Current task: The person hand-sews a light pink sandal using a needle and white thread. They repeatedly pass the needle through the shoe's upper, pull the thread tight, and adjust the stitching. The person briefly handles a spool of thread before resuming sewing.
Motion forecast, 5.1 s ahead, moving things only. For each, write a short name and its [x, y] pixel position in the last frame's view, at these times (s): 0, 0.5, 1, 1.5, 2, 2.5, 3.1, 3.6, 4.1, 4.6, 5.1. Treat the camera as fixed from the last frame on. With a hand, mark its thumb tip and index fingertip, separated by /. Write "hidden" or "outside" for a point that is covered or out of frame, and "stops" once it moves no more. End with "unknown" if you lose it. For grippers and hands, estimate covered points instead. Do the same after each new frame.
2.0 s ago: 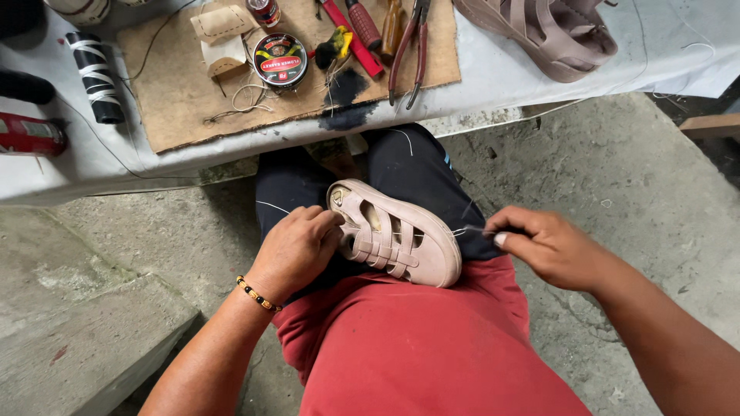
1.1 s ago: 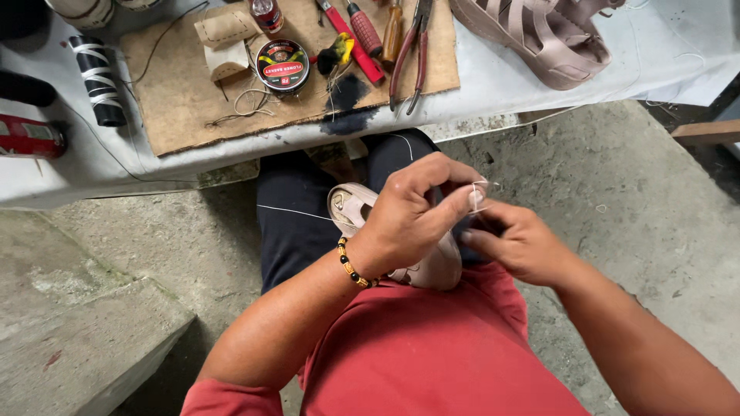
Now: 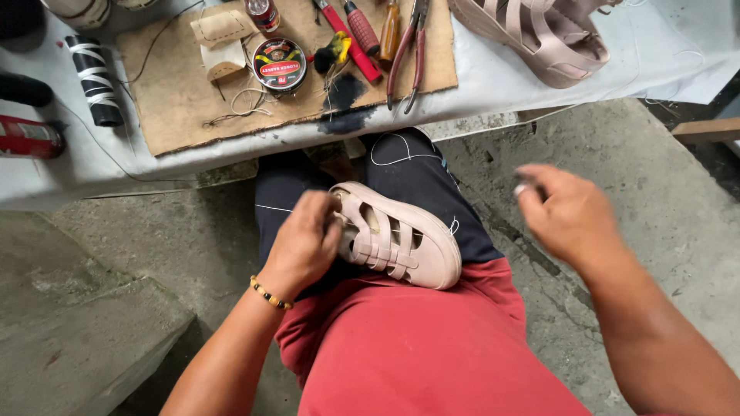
sewing awl with hooked needle: [526, 185] [474, 241] [473, 241] [471, 215] [466, 245] [467, 249] [463, 245] [453, 246] [457, 248] [469, 237] [478, 239]
white thread: [452, 225] [453, 232] [328, 224] [324, 222] [294, 216] [294, 216] [294, 216] [294, 216] [294, 216] [316, 241] [342, 230]
left hand: [337, 223]/[338, 211] [340, 234]/[325, 230] [311, 221]/[289, 234] [337, 229]/[324, 198] [430, 289]/[429, 227] [430, 286]/[426, 228] [430, 283]/[427, 230] [428, 281]/[424, 233] [426, 290]/[426, 232] [310, 250]/[311, 243] [336, 231]/[348, 232]
right hand: [525, 190]/[519, 174] [445, 259]/[460, 249] [445, 258]/[465, 254] [462, 228]/[453, 217] [492, 270]/[466, 243] [500, 267]/[470, 247] [501, 255]/[468, 242] [489, 248]/[458, 242] [476, 252]/[448, 245] [487, 246]/[462, 236] [493, 247]/[476, 233]

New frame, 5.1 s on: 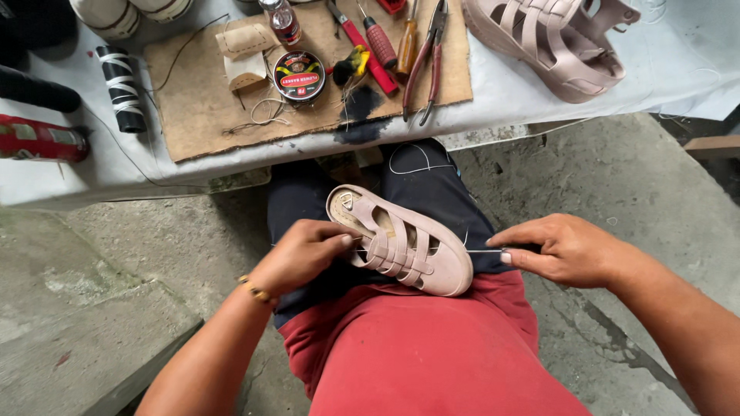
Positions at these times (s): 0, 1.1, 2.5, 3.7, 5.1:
light pink sandal: [400, 242] [403, 248] [409, 246] [436, 248] [436, 248]
sewing awl with hooked needle: [493, 251] [477, 255] [498, 249] [488, 248] [519, 242]
white thread: [356, 238] [282, 236] [461, 244] [333, 232] [482, 226]
left hand: [351, 239]/[362, 240] [396, 263]/[410, 255] [392, 247]/[390, 237] [309, 227]/[302, 203] [466, 211]/[467, 213]
right hand: [507, 259]/[490, 245] [490, 265]/[478, 254] [471, 273]/[511, 261] [497, 253]/[485, 246] [513, 261]/[509, 256]

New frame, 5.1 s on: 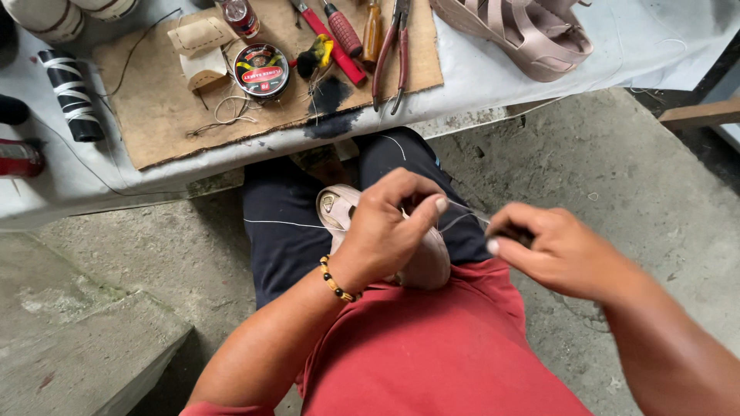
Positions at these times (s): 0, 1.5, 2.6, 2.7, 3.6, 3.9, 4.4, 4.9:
light pink sandal: [399, 245] [399, 245] [386, 238] [386, 237] [386, 235] [386, 235] [393, 236] [382, 237]
sewing awl with hooked needle: [497, 226] [473, 200] [468, 243] [468, 245] [463, 243] [460, 243] [498, 188] [479, 238]
white thread: [458, 214] [452, 196] [453, 235] [453, 234] [325, 227] [320, 225] [285, 226] [285, 226]
left hand: [440, 200]/[442, 202] [448, 191]/[457, 182] [337, 239]/[323, 238] [336, 236]/[318, 237] [310, 228]/[286, 239] [296, 221]/[277, 238] [406, 280]/[394, 221] [427, 288]/[423, 228]
right hand: [493, 247]/[488, 241] [465, 226]/[456, 188] [448, 259]/[455, 260] [445, 262]/[451, 260] [431, 254]/[457, 245] [431, 254]/[458, 247] [476, 205]/[471, 187] [495, 259]/[470, 232]

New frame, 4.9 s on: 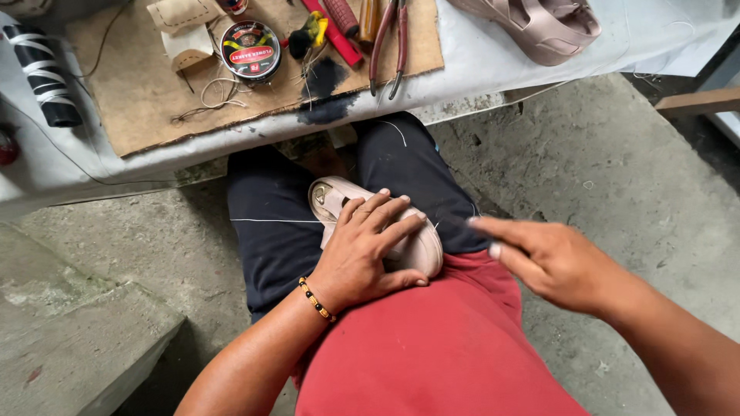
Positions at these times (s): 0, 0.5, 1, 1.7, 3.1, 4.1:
sewing awl with hooked needle: [479, 230] [467, 246] [464, 243] [456, 241] [481, 229] [475, 227]
white thread: [277, 221] [277, 221] [277, 221] [277, 221] [302, 231] [443, 224]
left hand: [426, 282]/[422, 220] [426, 282]/[421, 222] [426, 281]/[421, 221] [426, 279]/[421, 223] [286, 238]/[285, 233] [341, 234]/[340, 241]
right hand: [496, 251]/[470, 224] [498, 265]/[470, 244] [500, 261]/[468, 240] [494, 250]/[459, 237] [491, 236]/[474, 203] [486, 233]/[478, 220]

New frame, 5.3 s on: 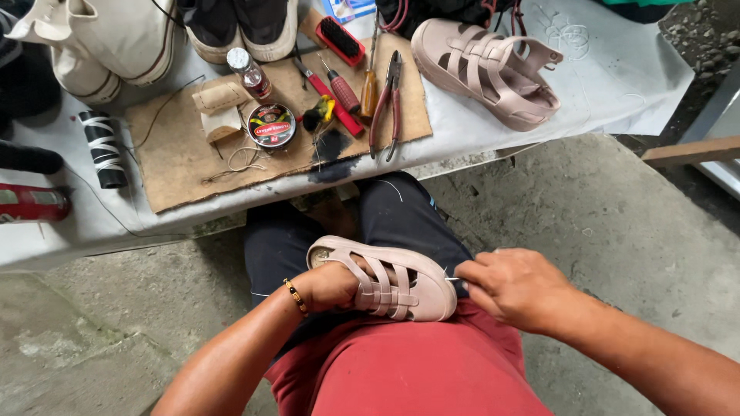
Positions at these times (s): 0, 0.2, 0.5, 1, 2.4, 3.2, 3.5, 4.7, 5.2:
light pink sandal: [386, 281] [386, 282] [386, 282] [382, 274] [382, 255] stops
sewing awl with hooked needle: [456, 278] [453, 284] [470, 274] [454, 279] [463, 243] [464, 234] [464, 240] [463, 235] [462, 243]
white thread: [446, 274] [448, 284] [444, 278] [444, 277] [445, 238] [445, 238] [447, 244] [446, 238] [445, 246]
left hand: [380, 296]/[393, 287] [369, 291]/[377, 286] [381, 293]/[393, 288] [376, 269]/[372, 264] [347, 265]/[350, 239] [351, 264]/[344, 251] stops
right hand: [465, 288]/[470, 282] [451, 296]/[457, 289] [454, 290]/[493, 276] [452, 278]/[444, 288] [450, 257]/[448, 242] [473, 241]/[460, 234] [472, 242]/[458, 239] [473, 240]/[463, 233] [470, 245]/[453, 243]

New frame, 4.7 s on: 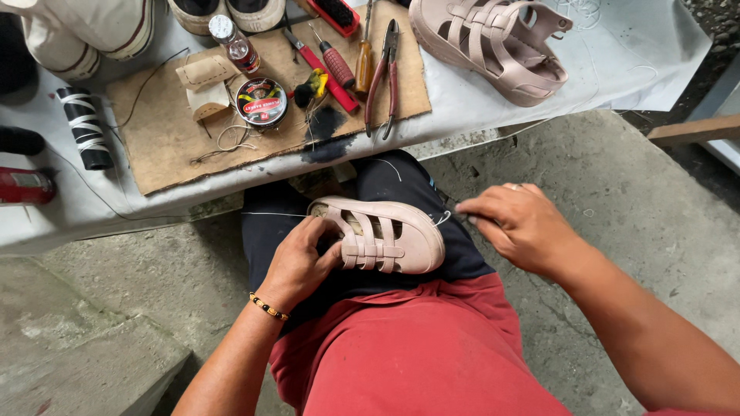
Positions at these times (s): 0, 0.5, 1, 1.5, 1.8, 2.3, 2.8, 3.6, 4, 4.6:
sewing awl with hooked needle: [461, 214] [460, 222] [466, 221] [464, 227] [463, 226] [467, 229] [469, 236] [473, 232] [470, 233] [455, 229]
white thread: [443, 217] [443, 225] [444, 225] [444, 228] [444, 227] [446, 230] [443, 225] [443, 227] stops
left hand: [349, 245]/[340, 231] [349, 245]/[340, 232] [348, 245]/[340, 231] [347, 245]/[340, 231] [340, 242]/[327, 213] [343, 246]/[336, 245] [338, 242]/[331, 230] [343, 249]/[336, 251] stops
right hand: [472, 219]/[461, 212] [468, 224]/[451, 222] [476, 224]/[465, 219] [473, 232]/[463, 229] [470, 230]/[462, 225] [475, 234]/[467, 230] [484, 242]/[470, 236] [494, 242]/[475, 233] [487, 240]/[472, 232] [467, 233]/[457, 228]

